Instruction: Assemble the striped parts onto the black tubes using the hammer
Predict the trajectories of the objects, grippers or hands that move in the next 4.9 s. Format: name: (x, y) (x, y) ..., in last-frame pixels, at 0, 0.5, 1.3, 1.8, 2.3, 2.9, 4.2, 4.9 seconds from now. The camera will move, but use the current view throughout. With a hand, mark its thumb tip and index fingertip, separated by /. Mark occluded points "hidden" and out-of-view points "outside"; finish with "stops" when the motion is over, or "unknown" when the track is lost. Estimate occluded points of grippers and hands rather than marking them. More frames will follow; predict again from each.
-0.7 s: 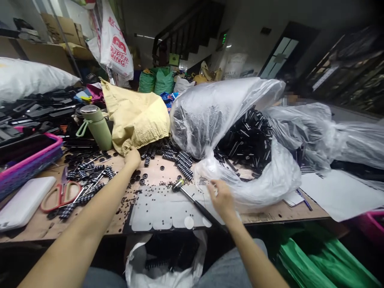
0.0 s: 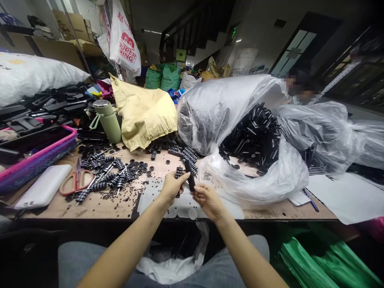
hammer with black handle: (203, 199) (203, 199) (203, 199) (199, 197) (209, 198) (189, 218) (205, 207) (205, 207)
striped roller part: (179, 174) (175, 189) (172, 207) (178, 199) (177, 196) hidden hidden hidden
black tube: (190, 176) (182, 187) (177, 204) (181, 198) (180, 195) hidden hidden hidden
left hand: (190, 173)/(186, 175) (183, 190)/(183, 186) (178, 187)/(183, 189) (169, 204)/(182, 193) (169, 201)/(178, 193) (190, 212)/(184, 189) (191, 162)/(187, 159) (186, 173)/(182, 178)
right hand: (196, 186)/(195, 188) (188, 181)/(182, 185) (174, 223)/(178, 185) (200, 201)/(204, 196) (212, 210)/(211, 215) (191, 232)/(186, 227) (225, 179)/(230, 172) (193, 190)/(195, 176)

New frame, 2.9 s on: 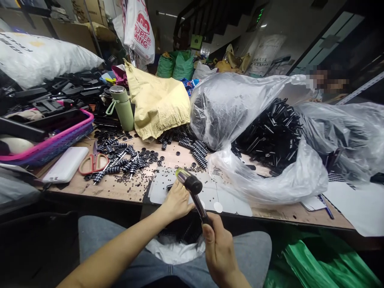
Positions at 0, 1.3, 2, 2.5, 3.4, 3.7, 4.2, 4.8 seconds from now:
hammer with black handle: (200, 209) (215, 201) stops
striped roller part: hidden hidden (186, 164) (177, 178) (181, 188) (184, 193) (178, 191) (180, 196)
black tube: hidden hidden (201, 175) (187, 191) (189, 185) (192, 187) (189, 196) (186, 195)
left hand: (198, 204)/(194, 180) (202, 155)/(198, 152) (198, 165)/(193, 170) (186, 181)/(184, 181) (189, 189)/(188, 191) (191, 193)/(193, 193) (183, 174)/(188, 170) (189, 176)/(193, 180)
right hand: (202, 222)/(196, 217) (238, 175)/(243, 169) (204, 183)/(207, 169) (181, 211)/(184, 173) (198, 187)/(191, 181) (196, 180)/(184, 192) (176, 221)/(194, 174) (180, 211)/(189, 175)

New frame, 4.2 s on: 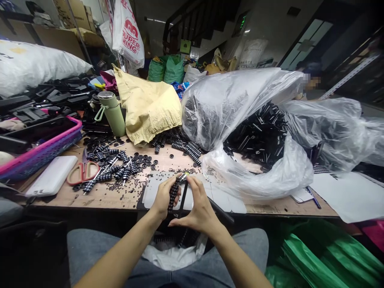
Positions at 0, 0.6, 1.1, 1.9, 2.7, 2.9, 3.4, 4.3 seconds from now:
hammer with black handle: (210, 202) (210, 202) (200, 193) (182, 205) (214, 194) stops
striped roller part: (173, 194) (175, 199) (180, 192) hidden (180, 249) stops
black tube: (183, 198) (180, 197) (183, 190) hidden hidden hidden hidden hidden
striped roller part: hidden hidden hidden hidden hidden (180, 150) (180, 171) (164, 187)
black tube: hidden hidden hidden hidden hidden hidden (192, 172) (195, 204)
left hand: (177, 177)/(181, 173) (182, 178)/(187, 182) (175, 197)/(183, 189) (186, 199)/(190, 186) (176, 148)/(178, 149) (179, 153)/(182, 149) (192, 172)/(188, 175) (168, 189)/(168, 182)
right hand: (171, 225)/(187, 176) (175, 214)/(183, 177) (200, 193)/(203, 192) (184, 207)/(186, 216) (231, 151)/(230, 155) (233, 151)/(233, 155) (197, 169)/(196, 160) (189, 218)/(196, 186)

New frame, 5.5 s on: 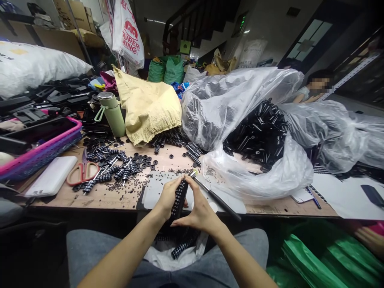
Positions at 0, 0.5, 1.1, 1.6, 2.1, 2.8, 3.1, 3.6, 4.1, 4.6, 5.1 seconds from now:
hammer with black handle: (215, 196) (215, 196) (219, 192) (185, 206) (204, 188) (211, 189) stops
striped roller part: (178, 198) (178, 200) (186, 191) hidden hidden hidden hidden hidden hidden hidden hidden
black tube: (182, 199) (183, 199) (188, 189) hidden hidden hidden hidden hidden hidden hidden hidden
striped roller part: hidden hidden hidden hidden hidden (170, 165) (172, 169) (174, 174) (174, 177) (159, 175) (171, 176)
left hand: (183, 177)/(187, 183) (185, 179)/(190, 185) (177, 194)/(186, 189) (190, 203)/(192, 187) (163, 148)/(162, 145) (166, 171)/(168, 161) (165, 179)/(169, 175) (178, 175)/(179, 168) (178, 178)/(180, 171) (165, 171)/(166, 167) (177, 177)/(179, 170)
right hand: (174, 227)/(185, 178) (178, 216)/(185, 180) (220, 200)/(218, 206) (189, 212)/(190, 221) (204, 191)/(209, 195) (195, 169)/(194, 167) (186, 157)/(184, 157) (180, 166)/(180, 163) (181, 177)/(176, 172) (169, 158)/(167, 155) (178, 174)/(175, 170)

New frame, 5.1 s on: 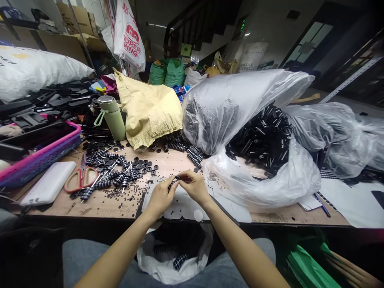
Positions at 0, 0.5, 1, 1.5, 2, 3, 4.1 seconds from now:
hammer with black handle: (213, 199) (213, 199) (213, 199) (213, 199) (213, 199) (202, 213) (215, 206)
striped roller part: (172, 183) (174, 184) (182, 191) (178, 199) (177, 200) (171, 199) hidden
black tube: hidden hidden (194, 186) (183, 199) (181, 199) (171, 197) hidden
left hand: (178, 184)/(180, 176) (179, 185)/(179, 178) (194, 182)/(191, 183) (181, 180)/(185, 182) (183, 181)/(186, 187) (196, 216)/(193, 194) (191, 163)/(190, 158)
right hand: (179, 181)/(176, 177) (236, 157)/(233, 155) (194, 203)/(193, 199) (180, 222)/(187, 179) (178, 215)/(184, 180) (204, 222)/(202, 227) (234, 151)/(232, 160)

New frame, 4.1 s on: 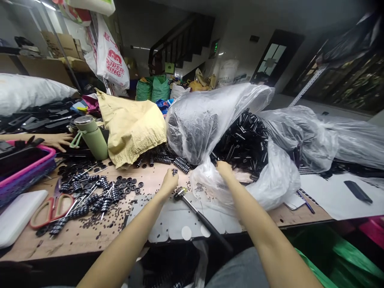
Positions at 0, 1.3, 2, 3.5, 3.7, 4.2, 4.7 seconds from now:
hammer with black handle: (202, 216) (202, 216) (198, 209) (200, 215) stops
striped roller part: (175, 172) (161, 223) (174, 213) hidden hidden hidden hidden
black tube: (214, 160) (167, 221) (177, 210) hidden hidden hidden hidden
striped roller part: hidden hidden hidden hidden hidden (177, 188) (171, 194)
black tube: hidden hidden hidden hidden hidden (190, 193) (180, 196)
left hand: (176, 175)/(175, 169) (166, 196)/(172, 204) (169, 219)/(176, 208) (166, 157)/(160, 157) (167, 163)/(166, 159) (190, 189)/(186, 192) (172, 187)/(173, 188)
right hand: (217, 158)/(216, 167) (162, 247)/(168, 196) (201, 212)/(208, 214) (204, 183)/(207, 183) (218, 156)/(219, 161) (191, 204)/(192, 197) (181, 211)/(181, 179)

